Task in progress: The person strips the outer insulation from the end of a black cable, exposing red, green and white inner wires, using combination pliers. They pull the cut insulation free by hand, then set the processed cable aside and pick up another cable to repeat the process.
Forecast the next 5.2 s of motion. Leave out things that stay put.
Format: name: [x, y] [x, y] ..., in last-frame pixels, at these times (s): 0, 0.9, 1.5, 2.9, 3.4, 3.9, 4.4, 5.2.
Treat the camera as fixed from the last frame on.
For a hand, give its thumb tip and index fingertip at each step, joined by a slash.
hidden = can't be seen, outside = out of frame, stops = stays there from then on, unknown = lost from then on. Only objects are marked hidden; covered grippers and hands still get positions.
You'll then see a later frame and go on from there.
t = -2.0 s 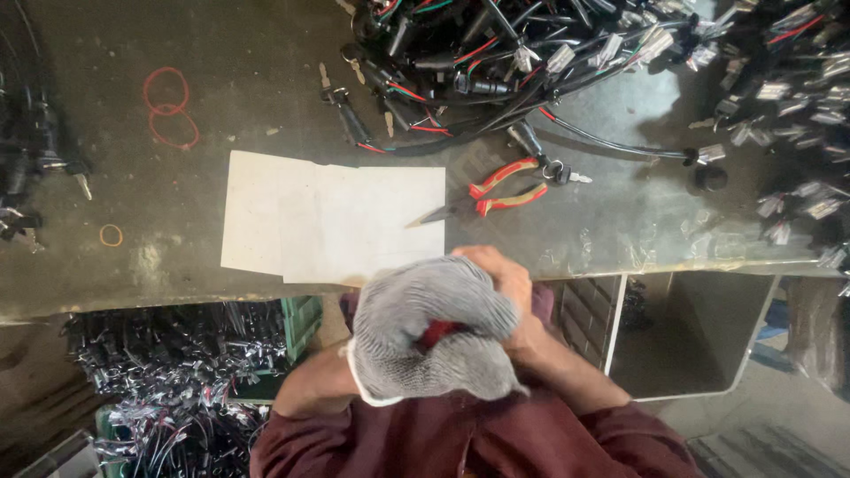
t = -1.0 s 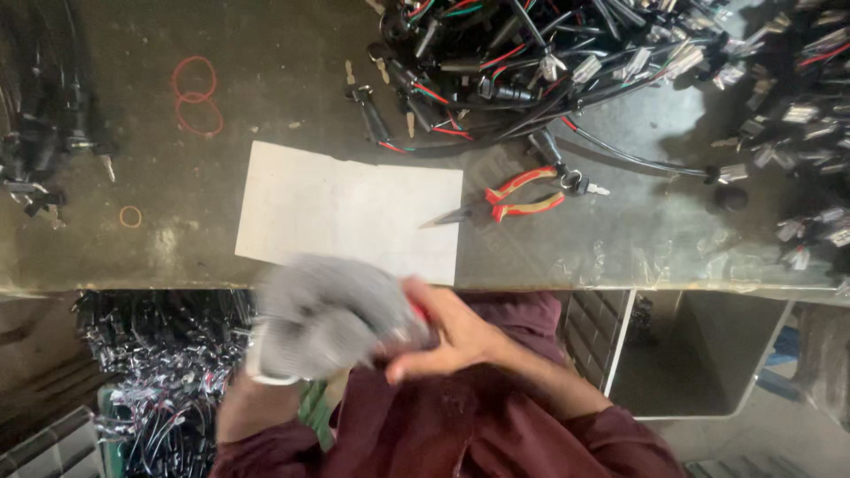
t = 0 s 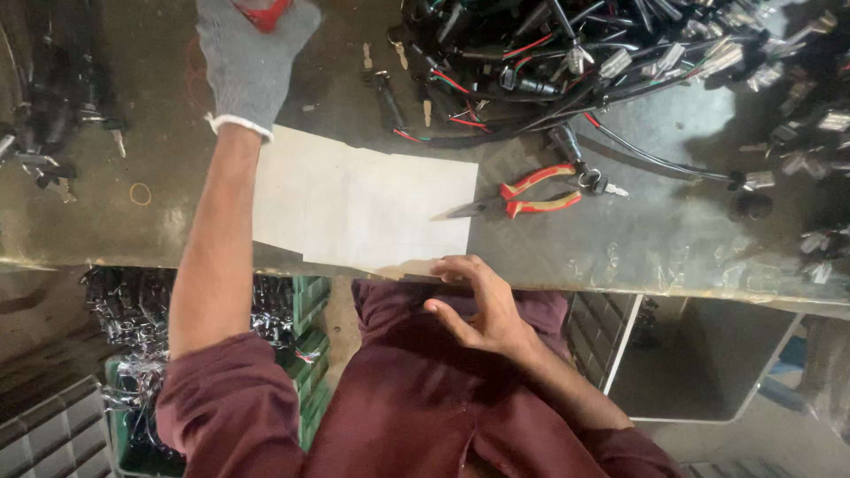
left hand: [319, 6]/outside [437, 385]/[461, 363] [390, 337]/[398, 312] [106, 67]/[94, 61] [79, 101]/[71, 101] [373, 229]/[366, 220] [429, 231]/[434, 193] [472, 242]/[482, 222]
right hand: [428, 302]/[443, 262] [431, 303]/[441, 271] [440, 294]/[447, 266] [505, 269]/[511, 244] [496, 269]/[502, 247] [523, 183]/[532, 168] outside/[610, 4] [449, 308]/[449, 304]

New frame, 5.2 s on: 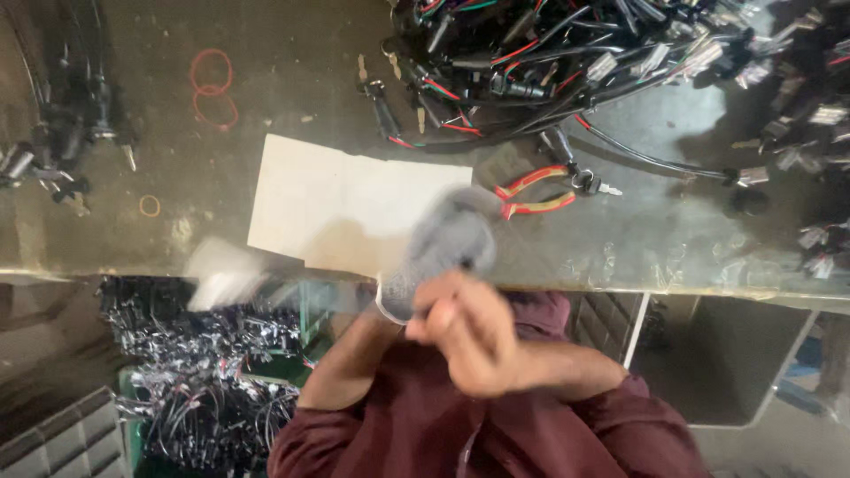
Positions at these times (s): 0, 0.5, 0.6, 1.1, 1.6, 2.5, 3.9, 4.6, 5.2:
red and yellow pliers: [515, 198] [515, 198] [515, 198] [515, 198] [515, 198] [515, 198] [515, 198] [519, 244] [505, 250]
black cable with key switch: [398, 303] [405, 238] [412, 212] [595, 315] [345, 223] [350, 213] [438, 154] [533, 193] [508, 170]
left hand: [467, 244]/[477, 224] [438, 257]/[445, 244] [453, 284]/[458, 274] [521, 321]/[525, 305] [454, 230]/[441, 206] [471, 252]/[460, 218] [456, 239]/[469, 205] [482, 289]/[479, 230] [472, 281]/[446, 200]
right hand: [443, 309]/[443, 305] [483, 267]/[495, 253] [532, 272]/[526, 238] [832, 331]/[725, 313] [488, 257]/[489, 225] [482, 253]/[485, 221] [464, 250]/[484, 213] [503, 248]/[498, 219] [499, 259]/[495, 228]

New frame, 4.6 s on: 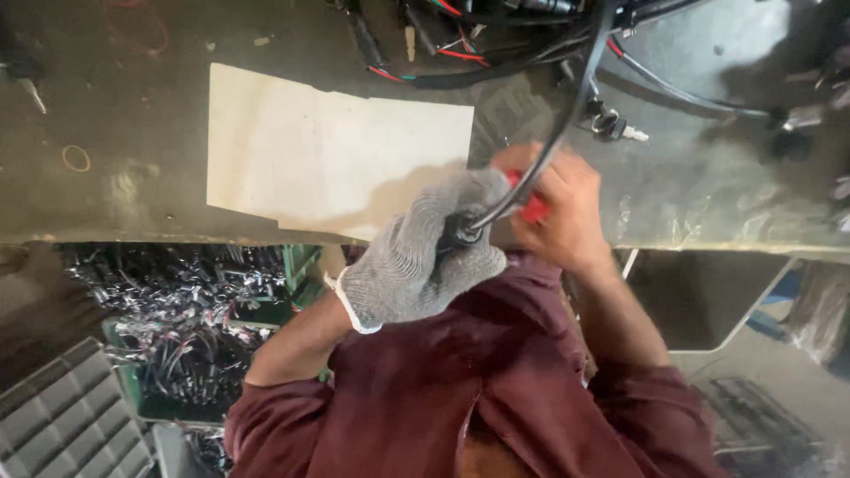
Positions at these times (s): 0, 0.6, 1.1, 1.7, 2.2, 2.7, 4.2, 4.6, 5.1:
red and yellow pliers: [526, 198] [509, 205] [515, 223] [506, 194] [498, 170] [524, 148] stops
black cable with key switch: [551, 143] [522, 112] [553, 129] [571, 163] [327, 135] hidden hidden hidden hidden
black cable with key switch: [452, 80] [452, 80] [452, 80] [452, 80] [452, 80] [462, 69] [633, 337] [340, 149] [285, 232]
left hand: [486, 256]/[484, 189] [474, 245]/[444, 151] [472, 226]/[452, 179] [489, 279]/[501, 189] [363, 154]/[345, 108] [390, 107]/[369, 88] [542, 337]/[544, 307] [458, 212]/[465, 180] [469, 229]/[452, 199]
right hand: [506, 202]/[502, 168] [500, 213]/[498, 179] [504, 224]/[517, 197] [479, 207]/[492, 179] [468, 185]/[505, 146] [486, 169]/[549, 127] [812, 411]/[750, 354] [450, 237]/[440, 214] [497, 224]/[479, 182]

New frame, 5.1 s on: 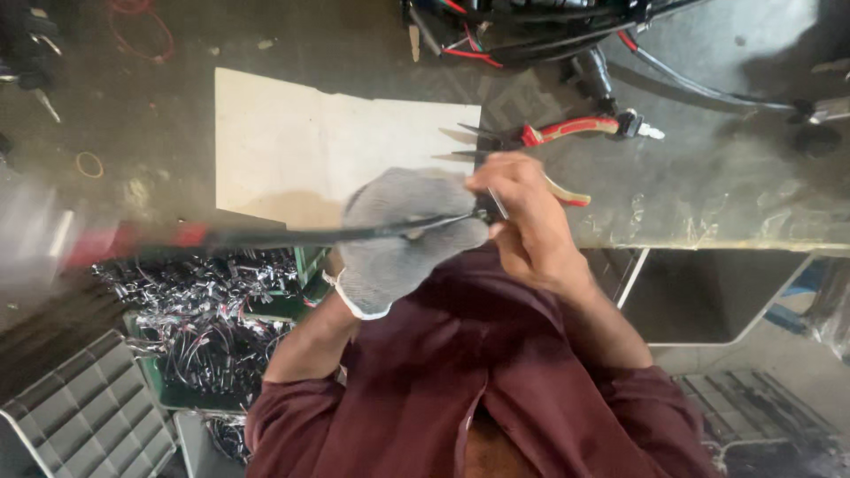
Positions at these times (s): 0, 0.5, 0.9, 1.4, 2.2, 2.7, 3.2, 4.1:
red and yellow pliers: [531, 143] [531, 143] [531, 143] [531, 143] [528, 156] [513, 205] [506, 206] [513, 212]
black cable with key switch: [292, 238] [428, 122] [463, 109] [386, 267] [417, 90] [555, 138] [560, 155] [541, 127]
left hand: [476, 231]/[458, 201] [481, 223]/[469, 182] [487, 238]/[471, 159] [479, 305]/[494, 272] [430, 186]/[447, 155] [432, 229]/[437, 175] [440, 235]/[458, 196] [460, 220]/[435, 189]
right hand: [505, 224]/[486, 183] [479, 232]/[479, 188] [492, 220]/[475, 212] [493, 303]/[469, 280] [508, 187]/[551, 142] [503, 168]/[493, 144] [467, 189]/[506, 182] [505, 212]/[522, 198]

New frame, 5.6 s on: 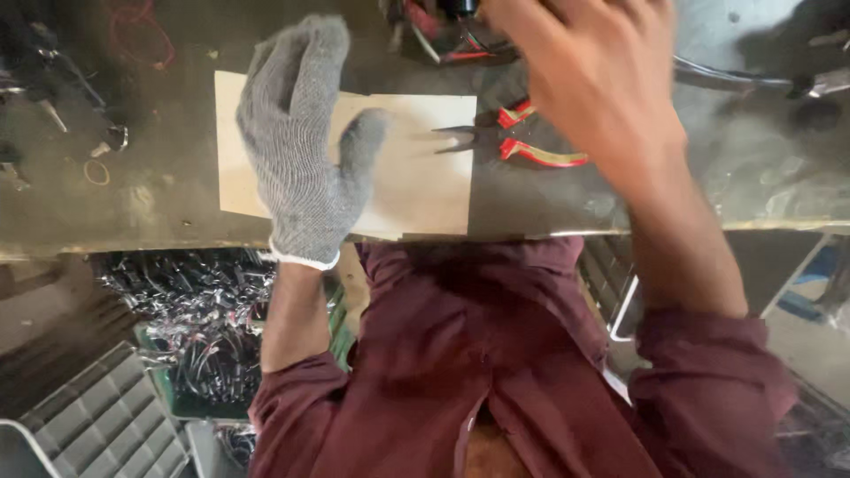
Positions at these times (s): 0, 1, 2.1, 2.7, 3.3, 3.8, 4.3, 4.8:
red and yellow pliers: [509, 134] [509, 134] [509, 134] [509, 134] [509, 134] [509, 134] [518, 143] [508, 188]
black cable with key switch: hidden [439, 214] [430, 110] [288, 188] [373, 112] [416, 82] [431, 87] [565, 110]
left hand: [392, 121]/[337, 35] [364, 196]/[413, 211] [452, 204]/[465, 176] [486, 215]/[458, 169] [496, 229]/[506, 173] [479, 195]/[488, 186] [427, 181]/[435, 158] [498, 257]/[486, 180]
right hand: [533, 43]/[496, 22] [455, 246]/[478, 198] [481, 201]/[467, 169] [499, 205]/[489, 168] [491, 209]/[467, 191] [477, 202]/[470, 166] [501, 166]/[542, 118] [487, 183]/[501, 162]

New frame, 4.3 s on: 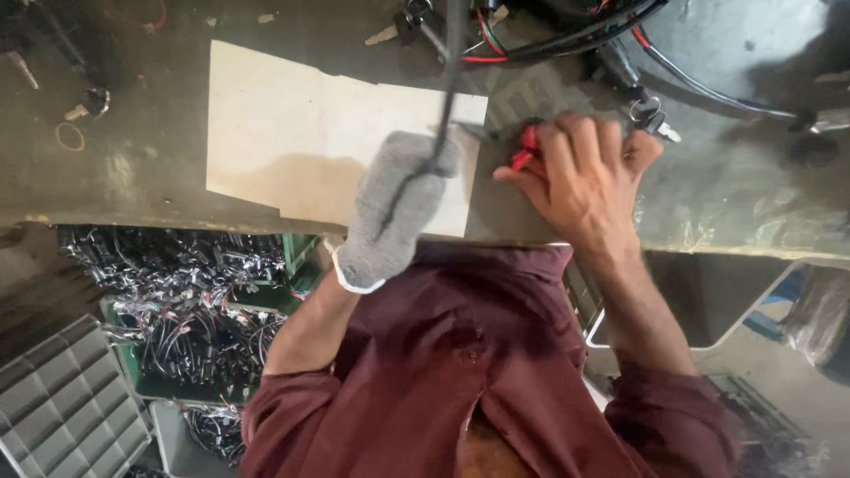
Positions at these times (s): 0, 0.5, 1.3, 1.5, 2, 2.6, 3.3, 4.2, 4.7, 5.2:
red and yellow pliers: [523, 149] [513, 195] [508, 207] [509, 206] [513, 226] [522, 150] stops
black cable with key switch: [450, 86] [587, 126] [534, 116] [527, 109] [593, 169] [97, 7] stops
black cable with key switch: hidden hidden hidden hidden hidden hidden [457, 213] [617, 318] [423, 169] [307, 192]
left hand: [430, 181]/[441, 158] [497, 265]/[493, 186] [474, 230]/[443, 164] [438, 204]/[438, 165] [476, 286]/[487, 198] [338, 125]/[302, 51] [454, 235]/[454, 190] [562, 321]/[578, 307] [448, 178]/[459, 147] [486, 224]/[466, 190]
right hand: [503, 170]/[549, 125] [490, 188]/[507, 168] [492, 210]/[516, 191] [503, 216]/[514, 192] [478, 214]/[496, 185] [519, 82]/[512, 45] [481, 230]/[438, 252] outside/[771, 370] [470, 219]/[470, 173] [499, 214]/[489, 176]

